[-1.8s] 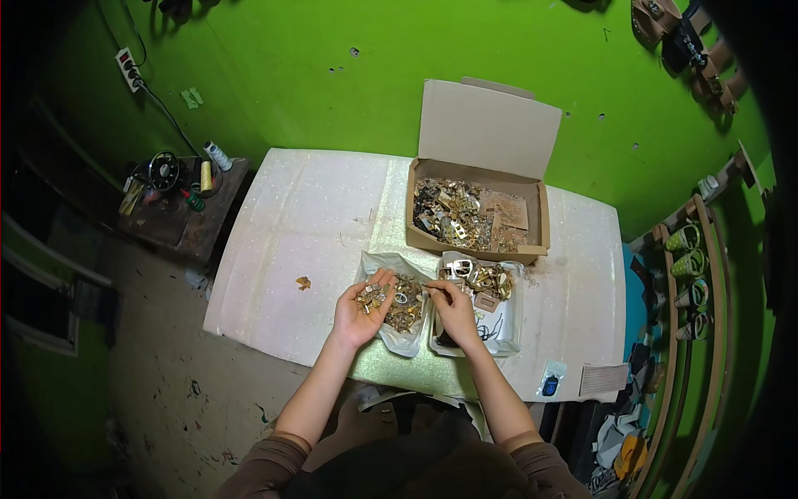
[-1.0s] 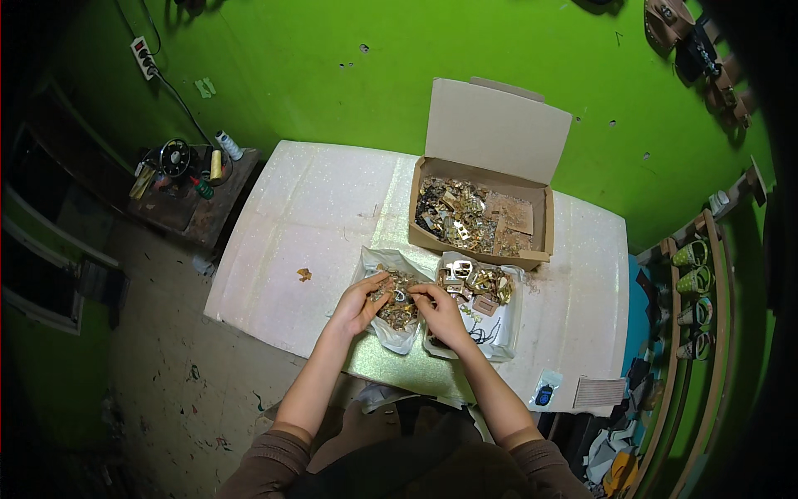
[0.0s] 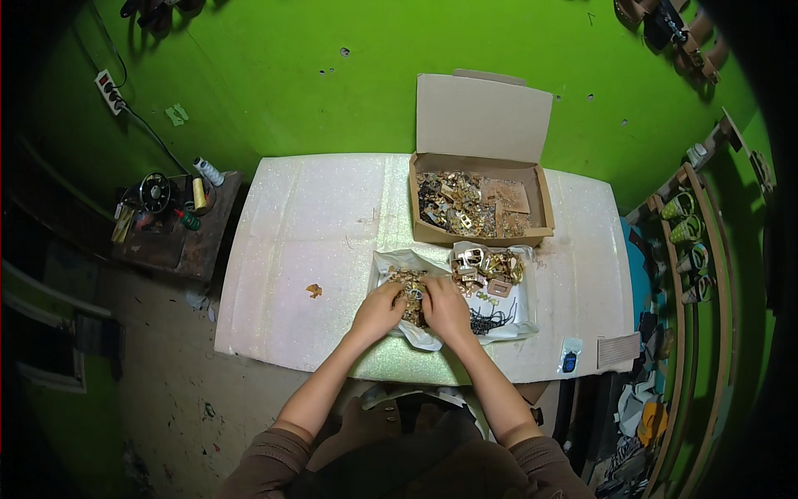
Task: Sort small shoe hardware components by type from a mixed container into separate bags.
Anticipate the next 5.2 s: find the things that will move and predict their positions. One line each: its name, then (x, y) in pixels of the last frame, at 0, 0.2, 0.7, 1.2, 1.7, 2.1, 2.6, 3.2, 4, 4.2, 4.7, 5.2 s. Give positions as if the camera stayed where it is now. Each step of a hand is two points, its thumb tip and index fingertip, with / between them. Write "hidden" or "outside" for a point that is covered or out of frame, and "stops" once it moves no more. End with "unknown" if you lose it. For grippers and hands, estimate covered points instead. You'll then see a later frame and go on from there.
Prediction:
left hand: (403, 297)/(404, 283) (396, 290)/(395, 276) (428, 288)/(429, 273) (483, 230)/(479, 217) (470, 216)/(469, 202) (472, 218)/(469, 205) (471, 222)/(469, 210) (470, 223)/(468, 212) (468, 221)/(465, 210) (462, 207)/(461, 203) (445, 201)/(458, 195) (443, 206)/(456, 200)
right hand: (430, 292)/(428, 281) (433, 293)/(431, 280) (448, 309)/(452, 274) (518, 211)/(511, 198) (480, 250)/(469, 217) (487, 240)/(473, 215) (486, 243)/(475, 218) (482, 249)/(476, 220) (483, 228)/(479, 221) (481, 209)/(481, 210) (484, 201)/(477, 192) (475, 250)/(475, 229)

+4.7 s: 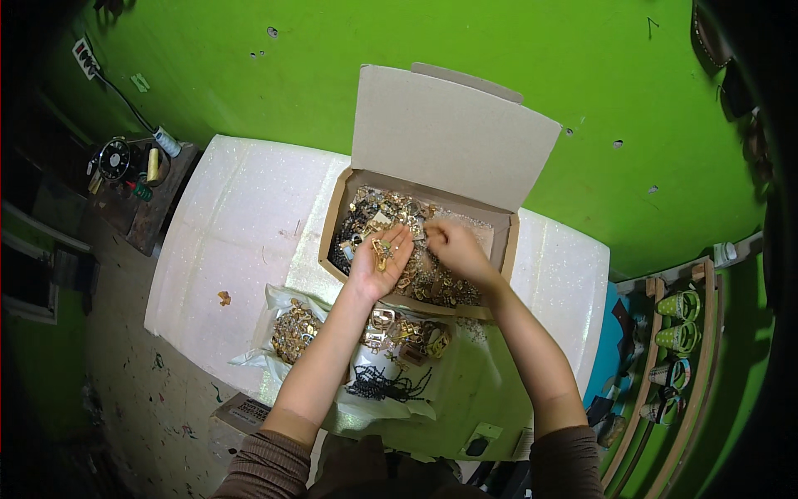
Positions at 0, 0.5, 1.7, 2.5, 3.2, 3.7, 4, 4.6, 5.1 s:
handful of gold metal hardware: (383, 253) (381, 258) (384, 262) (387, 264) (388, 264) (389, 259) (381, 263) (270, 345) (255, 331)
left hand: (382, 231)/(400, 226) (379, 236)/(399, 232) (383, 244)/(399, 241) (384, 247)/(402, 243) (385, 245)/(402, 240) (385, 241)/(400, 237) (376, 242)/(392, 238) (266, 325)/(275, 323) (254, 309)/(267, 308)
right hand: (429, 244)/(429, 227) (411, 293)/(420, 267) (395, 257)/(392, 245) (411, 293)/(425, 273) (419, 253)/(426, 253) (436, 233)/(430, 228) (465, 276)/(457, 266) (370, 363)/(364, 351) (324, 367)/(327, 343)

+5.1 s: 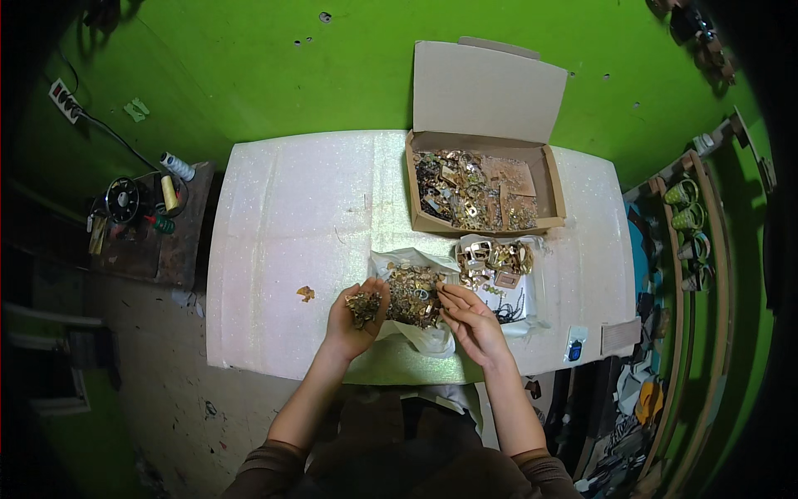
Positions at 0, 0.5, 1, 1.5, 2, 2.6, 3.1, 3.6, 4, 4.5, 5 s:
handful of gold metal hardware: (363, 308) (385, 305) (379, 302) (397, 308) (431, 325) (480, 309) (477, 316) (488, 316) (463, 330) (417, 323) (385, 317)
small gold buckle: hidden hidden hidden (404, 320) (450, 329) (524, 286) (511, 252) hidden hidden hidden hidden
left hand: (356, 287)/(371, 280) (385, 280)/(404, 271) (378, 283)/(395, 271) (396, 288)/(412, 279) (429, 304)/(444, 295) (472, 292)/(481, 282) (469, 300)/(478, 288) (478, 299)/(490, 286) (460, 307)/(477, 296) (409, 301)/(427, 290) (381, 296)/(399, 289)
right hand: (454, 308)/(447, 286) (401, 310)/(400, 292) (391, 324)/(394, 312) (414, 322)/(410, 315) (461, 328)/(454, 321) (527, 286)/(527, 278) (517, 260)/(516, 252) (525, 305)/(520, 299) (487, 325)/(483, 317) (463, 303)/(453, 296) (439, 314)/(432, 304)

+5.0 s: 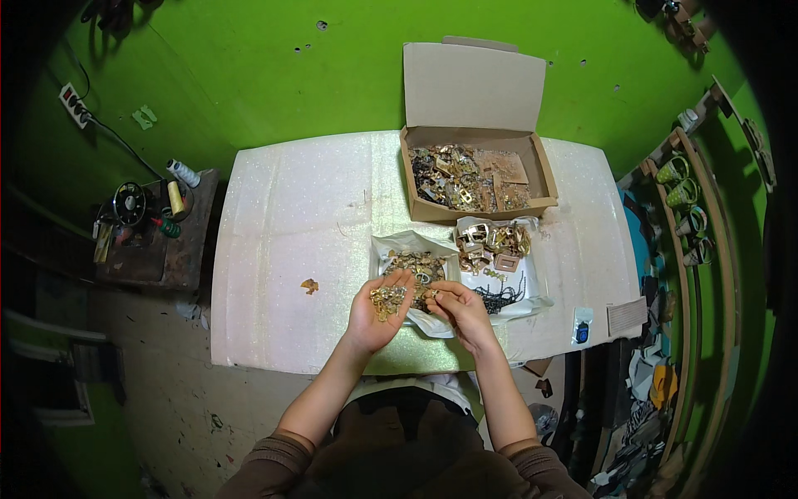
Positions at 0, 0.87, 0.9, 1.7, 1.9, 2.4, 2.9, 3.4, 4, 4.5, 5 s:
handful of gold metal hardware: (387, 301) (393, 286) (393, 285) (383, 284) (382, 284) (386, 288) (383, 285) (386, 288) (383, 287) (391, 300) (397, 295)
left hand: (382, 279)/(399, 272) (385, 264)/(407, 253) (386, 264)/(409, 252) (380, 265)/(398, 253) (378, 265)/(396, 252) (386, 268)/(410, 256) (383, 269)/(406, 256) (382, 269)/(401, 254) (376, 266)/(394, 252) (392, 273)/(407, 272) (393, 274)/(408, 271)
right hand: (440, 295)/(432, 286) (420, 286)/(418, 271) (418, 285)/(416, 271) (436, 281)/(437, 277) (439, 276)/(439, 273) (395, 294)/(402, 283) (389, 294)/(396, 283) (403, 282)/(403, 274) (439, 266)/(437, 261) (395, 287)/(391, 276) (424, 273)/(420, 265)

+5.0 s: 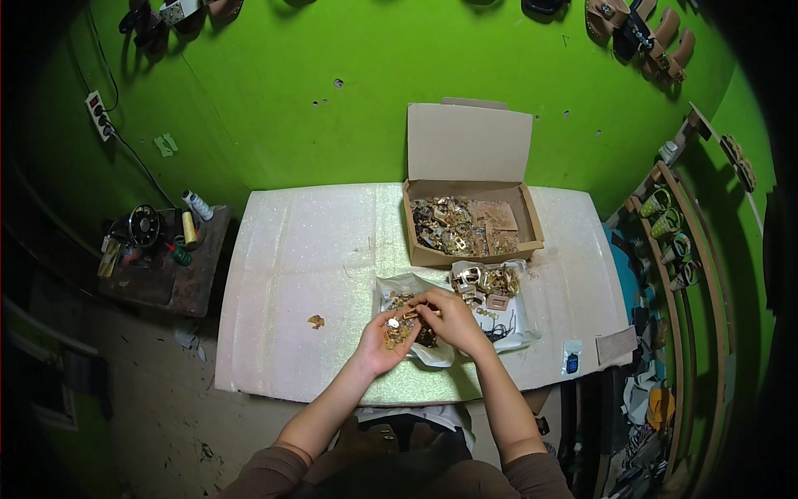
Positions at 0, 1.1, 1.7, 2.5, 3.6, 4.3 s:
handful of gold metal hardware: (398, 331) (451, 335) (481, 320) (484, 307) (391, 316) (382, 317)
small shiny metal ornament: hidden (474, 319) (504, 294) hidden hidden hidden
left hand: (394, 312)/(408, 309) (444, 319)/(453, 308) (474, 303)/(483, 294) (477, 292)/(485, 282) (382, 301)/(394, 289) (378, 300)/(392, 290)
right hand: (423, 310)/(418, 303) (480, 321)/(475, 315) (508, 299)/(504, 295) (509, 294)/(503, 290) (432, 315)/(430, 312) (422, 317)/(421, 305)

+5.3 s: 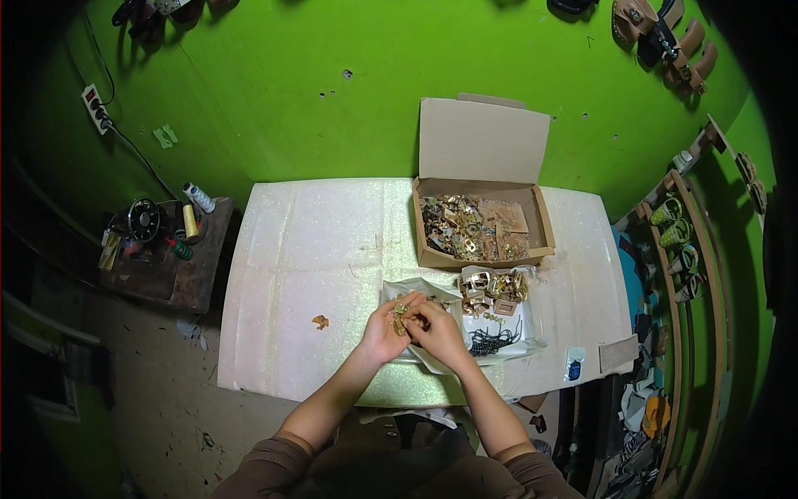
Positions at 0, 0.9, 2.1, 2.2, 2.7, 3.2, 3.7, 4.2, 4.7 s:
left hand: (396, 301)/(417, 293) (394, 300)/(416, 292) (387, 299)/(408, 291) (387, 298)/(408, 291) (386, 298)/(409, 292) (387, 298)/(410, 294) (395, 296)/(411, 295) (405, 294)/(420, 295) (461, 256)/(470, 254)
right hand: (410, 323)/(411, 315) (402, 324)/(407, 315) (430, 312)/(431, 305) (426, 314)/(427, 305) (419, 317)/(420, 313) (434, 314)/(431, 309) (437, 315)/(434, 307) (446, 315)/(441, 309) (507, 281)/(499, 277)

